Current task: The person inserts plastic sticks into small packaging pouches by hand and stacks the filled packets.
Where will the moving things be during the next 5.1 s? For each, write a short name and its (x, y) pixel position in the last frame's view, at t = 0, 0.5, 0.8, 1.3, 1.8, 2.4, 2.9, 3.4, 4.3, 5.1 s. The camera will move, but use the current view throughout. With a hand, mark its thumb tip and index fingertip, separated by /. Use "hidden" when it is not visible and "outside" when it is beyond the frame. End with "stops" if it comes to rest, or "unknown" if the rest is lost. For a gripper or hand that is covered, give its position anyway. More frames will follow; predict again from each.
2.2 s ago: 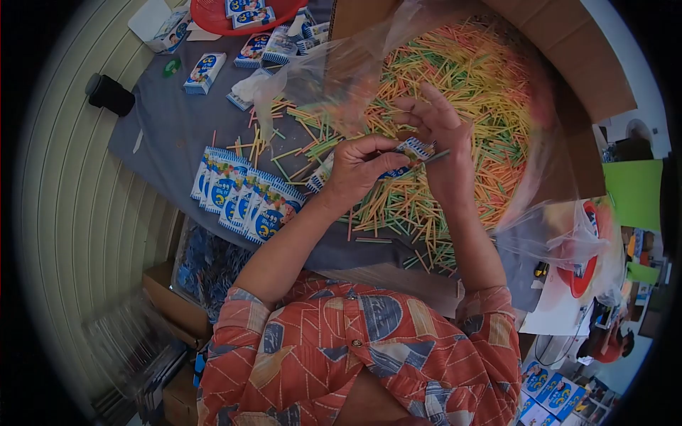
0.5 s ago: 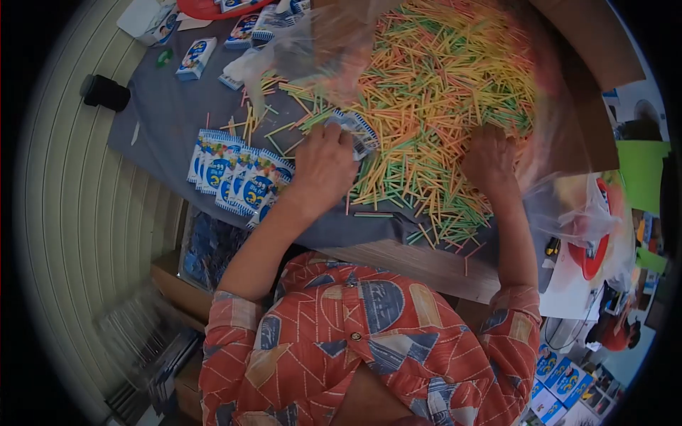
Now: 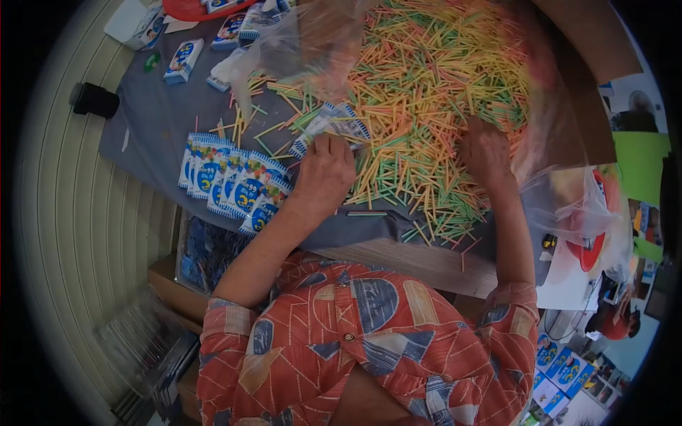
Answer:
blue and white pouch: hidden (335, 125) (335, 122) (350, 123) (344, 131) (385, 130) (424, 116) (430, 113) (279, 202) (265, 188)
bunch of colored plastic sticks: hidden hidden (477, 125) (493, 113) (469, 109) (430, 118) (442, 107) hidden hidden hidden
left hand: (338, 162)/(339, 140) (342, 158)/(344, 155) (337, 151)/(337, 146) (344, 146)/(345, 140) (336, 137)/(329, 135) (388, 152)/(378, 142) (413, 106)/(426, 102) (409, 92)/(419, 98) (281, 217)/(278, 194) (273, 196)/(266, 186)
right hand: (469, 135)/(472, 129) (448, 145)/(459, 142) (462, 141)/(465, 131) (483, 106)/(482, 118) (455, 104)/(449, 101) (426, 92)/(384, 108) (459, 92)/(436, 52) (423, 125)/(427, 98) (421, 185)/(418, 180) (488, 143)/(478, 129)

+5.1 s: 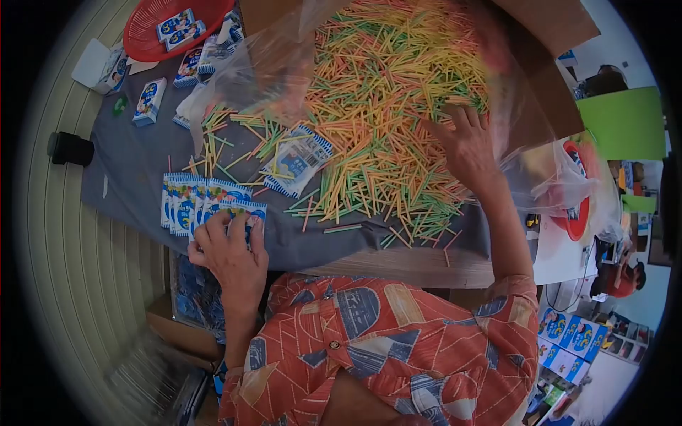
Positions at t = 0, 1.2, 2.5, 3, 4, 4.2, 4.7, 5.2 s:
blue and white pouch: (241, 218) (239, 232) stops
blue and white pouch: (297, 161) (306, 148) (297, 152) (362, 155) (379, 143) (377, 140) (382, 138) (396, 123)
bunch of colored plastic sticks: hidden (411, 136) (423, 124) (447, 130) (428, 127) (431, 129) (425, 126) (412, 120)
left hand: (249, 225)/(241, 216) (306, 168)/(307, 161) (290, 174)/(289, 168) (354, 172)/(343, 170) (376, 157)/(366, 149) (379, 155)/(365, 149) (380, 148)/(364, 141) (386, 129)/(380, 126)
right hand: (450, 138)/(438, 127) (417, 144)/(419, 134) (397, 126)/(392, 113) (447, 110)/(414, 89) (457, 101)/(418, 94) (440, 115)/(404, 105) (421, 98)/(387, 103) (455, 84)/(407, 75)

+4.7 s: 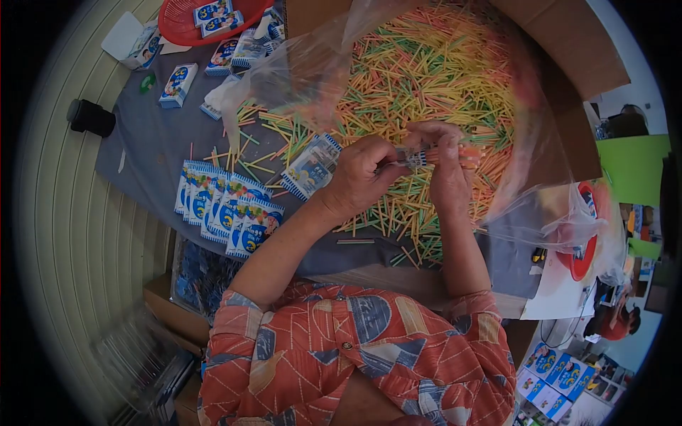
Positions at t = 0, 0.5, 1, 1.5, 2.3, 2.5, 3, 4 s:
blue and white pouch: (408, 160) (424, 147) (385, 206) (357, 262) (264, 230) (248, 247) stops
blue and white pouch: (312, 167) (312, 167) (312, 167) (312, 167) (312, 167) (312, 167) (325, 161) (333, 168)
bunch of colored plastic sticks: (453, 157) (440, 146) hidden hidden hidden hidden hidden hidden
bunch of colored plastic sticks: hidden hidden hidden hidden hidden hidden (484, 159) (464, 146)
left hand: (405, 170)/(391, 161) (413, 152)/(408, 148) (393, 212)/(385, 175) (362, 257)/(363, 242) (259, 227)/(254, 207) (315, 200)/(314, 182) (323, 184)/(320, 182) (321, 173)/(318, 172)
right hand: (454, 129)/(419, 127) (488, 119)/(442, 102) (413, 199)/(413, 187) (374, 259)/(365, 258) (495, 163)/(490, 156) (503, 157)/(501, 142) (471, 185)/(473, 185) (463, 134)/(445, 145)

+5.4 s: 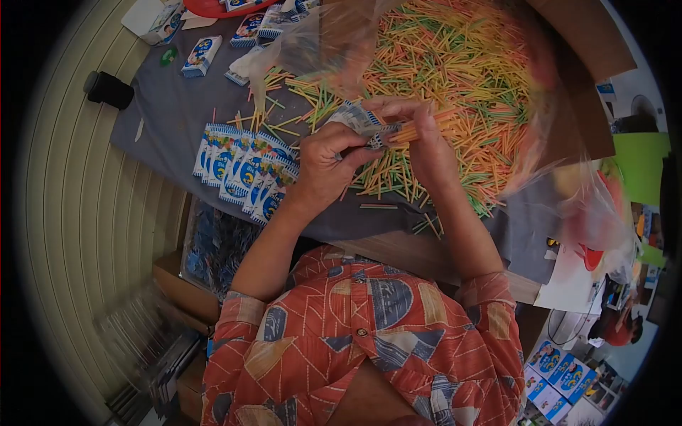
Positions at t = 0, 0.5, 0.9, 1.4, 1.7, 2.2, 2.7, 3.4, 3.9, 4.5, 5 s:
blue and white pouch: (373, 135) (386, 136) (384, 145) (386, 108) (368, 183) (294, 188) (278, 196) stops
blue and white pouch: hidden hidden hidden hidden (354, 135) (354, 135) (353, 117) (357, 119) (369, 114) (413, 121) (390, 172)
bunch of colored plastic sticks: (418, 128) (429, 122) (406, 138) hidden hidden hidden hidden hidden hidden hidden hidden
bunch of colored plastic sticks: hidden hidden hidden hidden hidden hidden hidden (502, 99) (493, 116) (450, 116) hidden
left hand: (372, 155)/(368, 146) (383, 142)/(380, 135) (383, 149)/(384, 136) (380, 98)/(390, 92) (372, 189)/(379, 169) (284, 188)/(295, 167) (353, 152)/(353, 139) (363, 143)/(359, 142) (358, 127)/(349, 127) (411, 138)/(409, 130) (407, 184)/(408, 165)
right hand: (428, 105)/(382, 115) (409, 106)/(372, 109) (408, 123)/(367, 119) (416, 70)/(392, 43) (365, 177)/(356, 150) (482, 144)/(480, 124) (505, 118)/(505, 101) (491, 88)/(492, 101) (478, 93)/(449, 98) (430, 96)/(398, 84) (422, 123)/(377, 117)

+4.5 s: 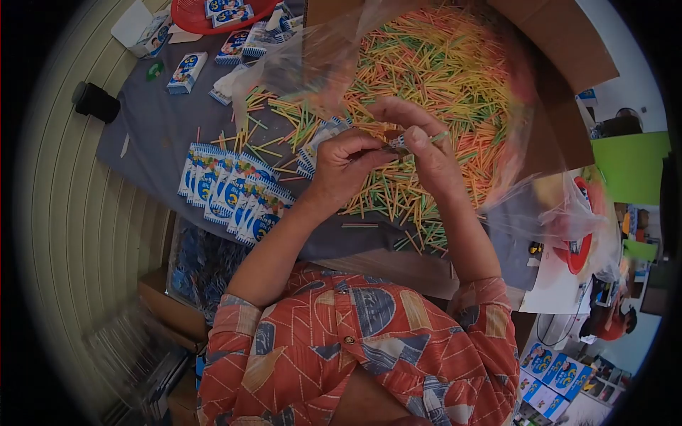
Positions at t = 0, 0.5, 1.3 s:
blue and white pouch: (392, 144) (370, 195) (254, 220)
left hand: (390, 159)/(388, 152) (387, 205)/(387, 186) (319, 184)/(322, 160)
right hand: (408, 121)/(378, 108) (401, 147)/(358, 141) (494, 139)/(490, 127)

